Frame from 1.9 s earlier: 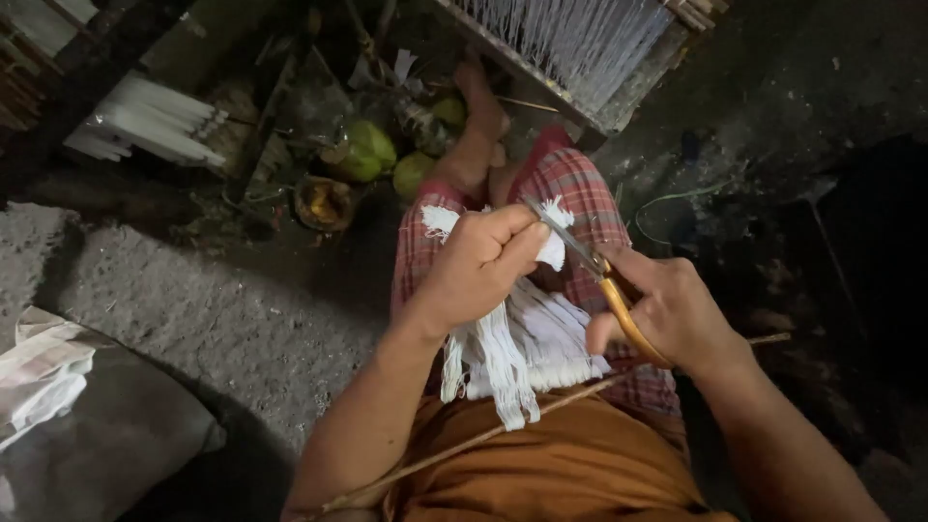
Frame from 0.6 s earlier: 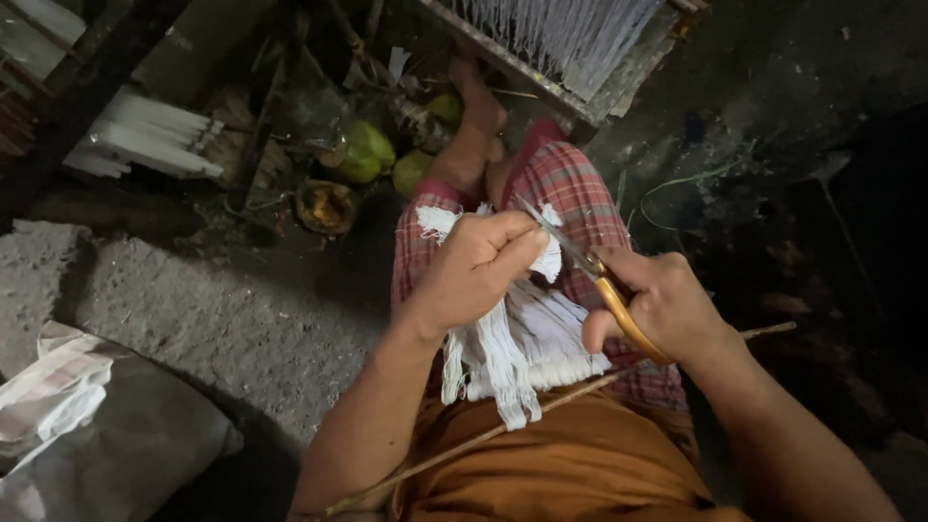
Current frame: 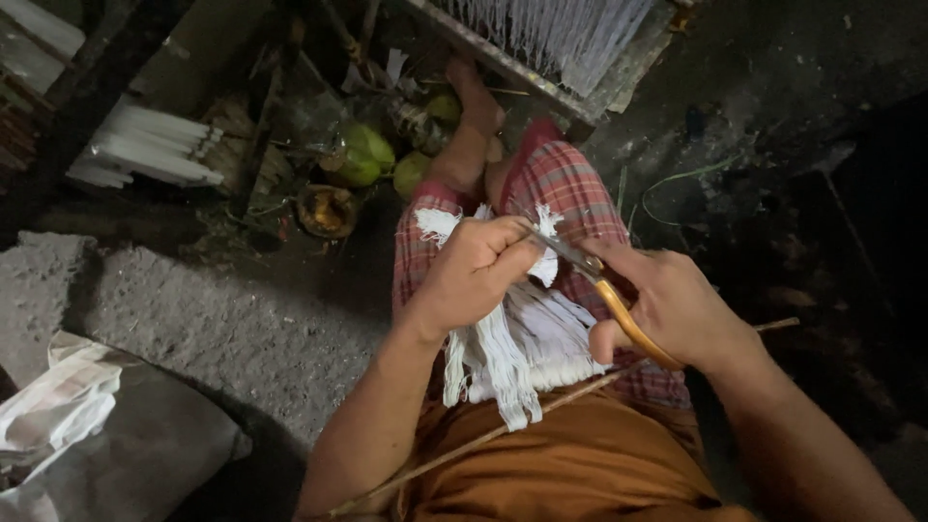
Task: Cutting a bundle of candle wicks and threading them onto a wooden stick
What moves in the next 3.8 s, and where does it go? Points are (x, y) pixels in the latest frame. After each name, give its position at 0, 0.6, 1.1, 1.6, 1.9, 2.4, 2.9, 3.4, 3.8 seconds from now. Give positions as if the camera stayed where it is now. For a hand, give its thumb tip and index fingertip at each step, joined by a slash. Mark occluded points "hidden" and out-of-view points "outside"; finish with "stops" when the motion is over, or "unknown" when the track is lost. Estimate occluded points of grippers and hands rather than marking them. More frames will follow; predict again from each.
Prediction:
orange-handled scissors: (602, 284) (594, 273) (595, 289) (601, 289) (594, 284) (599, 288) (811, 222) outside hidden
thin wooden stick with green tips: (428, 465) (428, 465) (428, 465) (428, 465) (428, 465) (428, 465) (428, 465) (546, 412) (502, 450)
small bunch of white candle wicks: (499, 344) (500, 338) (499, 340) (500, 343) (499, 345) (500, 345) (516, 357) (527, 351) (534, 376)
left hand: (541, 242)/(522, 279) (539, 240)/(522, 274) (529, 241)/(526, 263) (542, 249)/(529, 275) (530, 243)/(520, 268) (530, 239)/(529, 258) (555, 301)/(536, 318) (580, 390)/(546, 365) (580, 388)/(554, 372)
right hand: (578, 370)/(579, 252) (567, 356)/(566, 254) (571, 370)/(566, 272) (576, 373)/(576, 250) (567, 362)/(574, 259) (581, 370)/(584, 281) (734, 257)/(817, 233) outside (692, 348)/(694, 314)

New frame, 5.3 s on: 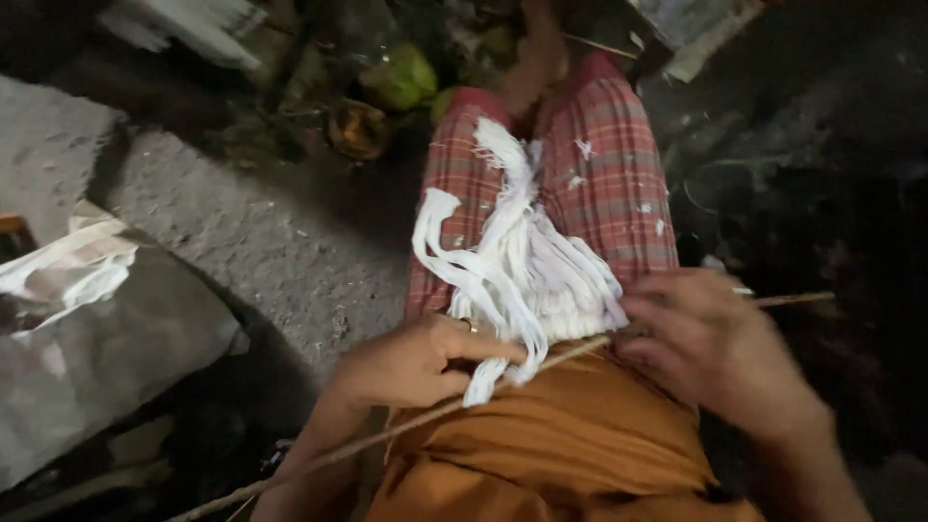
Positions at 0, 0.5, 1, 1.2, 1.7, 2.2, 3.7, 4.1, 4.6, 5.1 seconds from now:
thin wooden stick with green tips: (406, 425) (457, 61) (396, 84) (440, 48) (276, 130) (311, 145) (318, 150) (317, 149) (295, 158) (266, 141)
small bunch of white candle wicks: (478, 283) (507, 160) (473, 132) (422, 126) (335, 127) (402, 121) (405, 130) (400, 137) (406, 131) (382, 126)
left hand: (470, 373)/(526, 357) (473, 215)/(456, 162) (389, 97)/(369, 107) (338, 120)/(348, 118) (329, 113)/(302, 113) (364, 92)/(357, 122) (385, 88)/(350, 151) (400, 93)/(344, 153) (372, 92)/(321, 158) (354, 78)/(289, 157)
right hand: (620, 351)/(627, 312) (675, 231)/(679, 191) (585, 64)/(598, 32) (334, 46)/(374, 37) outside (418, 85)/(413, 87) (417, 82)/(417, 82) (433, 66)/(426, 76) (464, 40)/(457, 76) (475, 37)/(452, 73)

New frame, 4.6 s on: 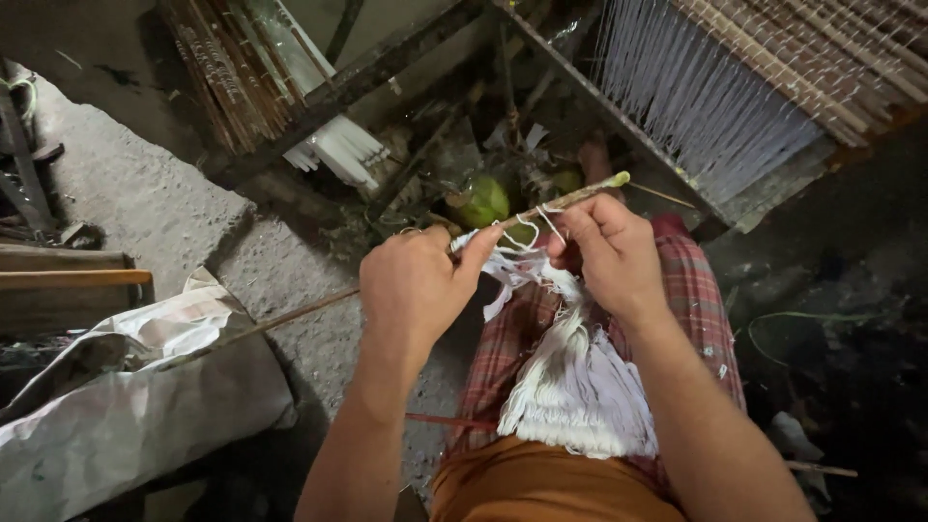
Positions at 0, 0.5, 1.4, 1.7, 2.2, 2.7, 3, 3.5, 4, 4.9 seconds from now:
thin wooden stick with green tips: (413, 268) (392, 261) (366, 215) (215, 133) (298, 149) outside outside outside outside outside
small bunch of white candle wicks: (513, 264) (503, 262) (467, 233) (381, 183) (385, 187) (809, 161) outside outside (914, 341) (884, 329)
left hand: (499, 238)/(447, 275) (496, 232)/(430, 274) (416, 186)/(416, 171) (265, 84)/(280, 85) (349, 111)/(344, 113) outside outside outside outside/(860, 319) (921, 314)/(812, 315)
right hand: (565, 206)/(556, 228) (579, 211)/(559, 232) (581, 218)/(575, 234) (544, 226)/(553, 242) (528, 208)/(522, 209) (812, 296)/(794, 270) outside outside outside outside/(908, 329)

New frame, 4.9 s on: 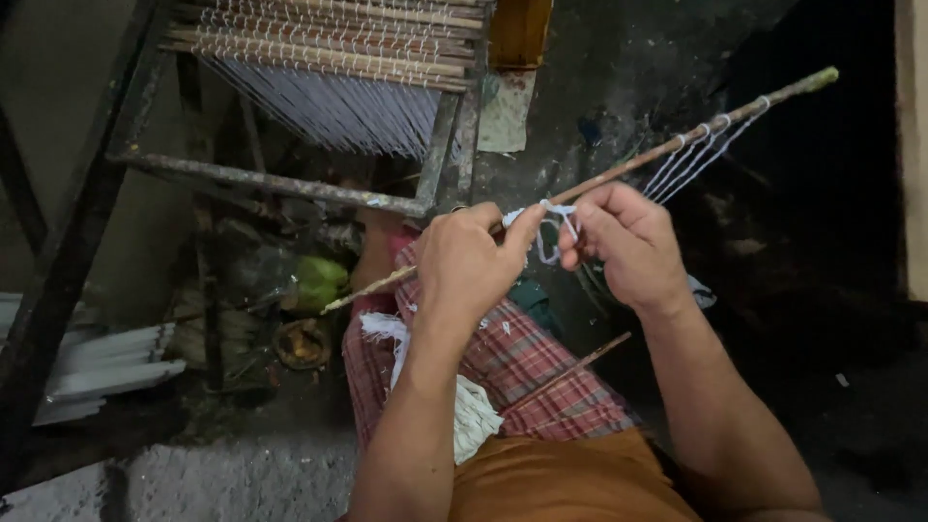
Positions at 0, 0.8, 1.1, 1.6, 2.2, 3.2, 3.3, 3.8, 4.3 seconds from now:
thin wooden stick with green tips: (558, 200) (561, 209) (558, 209) (556, 205) (557, 213) (549, 217) (550, 217) (553, 217) (543, 220)
small bunch of white candle wicks: (547, 229) (540, 235) (538, 241) (540, 240) (534, 247) (547, 240) (545, 242) (540, 249) (549, 252)
left hand: (542, 214)/(500, 256) (538, 224)/(491, 270) (544, 230)/(495, 264) (526, 233)/(489, 264) (526, 233)/(491, 276) (530, 236)/(493, 273) (531, 236)/(494, 278) (530, 233)/(493, 281) (544, 232)/(488, 271)
right hand: (580, 205)/(568, 211) (565, 212)/(560, 215) (566, 211)/(558, 225) (569, 216)/(561, 217) (560, 224)/(545, 228) (606, 200)/(588, 206) (587, 209)/(582, 217) (562, 224)/(547, 236) (587, 209)/(584, 214)

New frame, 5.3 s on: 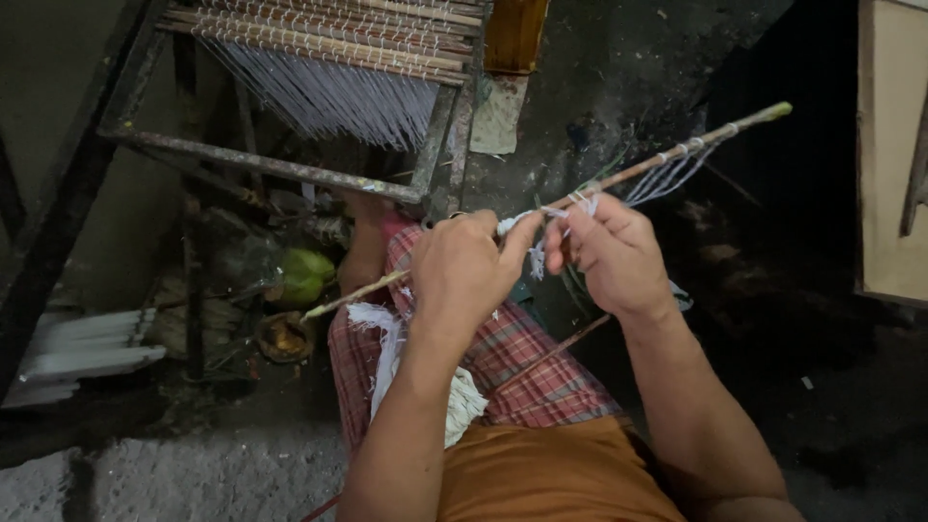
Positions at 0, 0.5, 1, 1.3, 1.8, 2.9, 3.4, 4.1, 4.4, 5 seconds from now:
thin wooden stick with green tips: (548, 209) (530, 216) (531, 213) (529, 215) (528, 213) (546, 215) (546, 211) (537, 181) (531, 192) (517, 207)
small bunch of white candle wicks: (541, 236) (554, 228) (551, 238) (557, 234) (546, 234) (565, 245) (587, 230) (590, 210) (596, 197) (597, 200)
left hand: (534, 219)/(491, 255) (525, 222)/(484, 252) (526, 220)/(485, 251) (523, 222)/(485, 253) (521, 219)/(484, 252) (536, 225)/(491, 261) (537, 221)/(494, 247) (531, 192)/(511, 184) (533, 200)/(517, 192) (522, 214)/(504, 205)
right hand: (568, 208)/(562, 222) (600, 194)/(586, 202) (579, 205)/(568, 218) (611, 189)/(594, 209) (571, 215)/(566, 215) (624, 211)/(619, 228) (666, 197)/(651, 207) (600, 259)/(605, 277) (601, 241)/(601, 245) (661, 167)/(676, 121)

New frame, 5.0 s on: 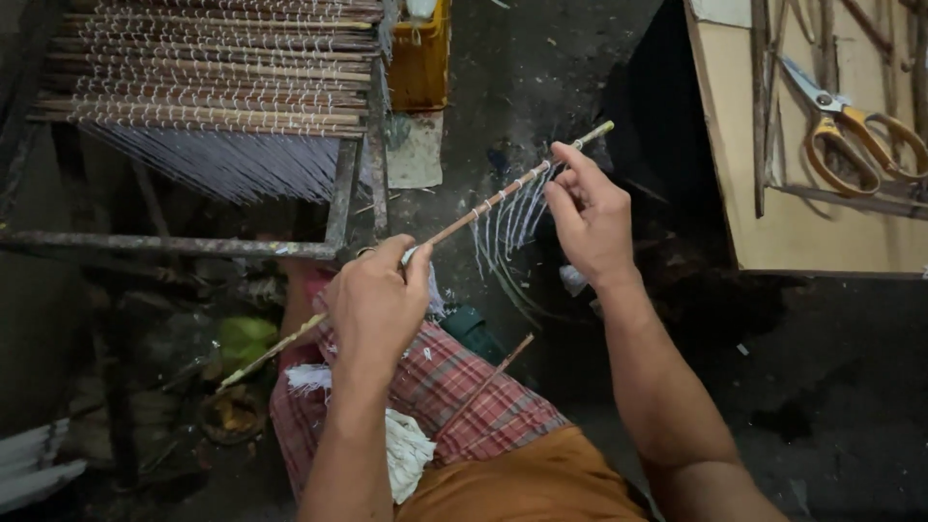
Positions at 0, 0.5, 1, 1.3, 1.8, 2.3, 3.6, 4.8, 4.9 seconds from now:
thin wooden stick with green tips: (428, 244) (432, 247) (466, 225) (476, 216) (479, 211) (485, 209) (508, 192) (497, 202) (498, 203)
small bunch of white candle wicks: (500, 225) (500, 217) (533, 206) (540, 207) (527, 203) stops
left hand: (431, 249)/(416, 243) (434, 249)/(418, 240) (431, 252)/(393, 245) (424, 249)/(395, 299) (429, 250)/(402, 295) (422, 247)/(401, 292) (432, 248)/(405, 301) (433, 255)/(407, 294) (432, 255)/(406, 292)
right hand: (552, 185)/(555, 143) (484, 249)/(472, 211) (500, 206)/(493, 216) (445, 256)/(440, 241) (454, 251)/(448, 247) (457, 249)/(453, 244) (449, 254)/(447, 251) stops

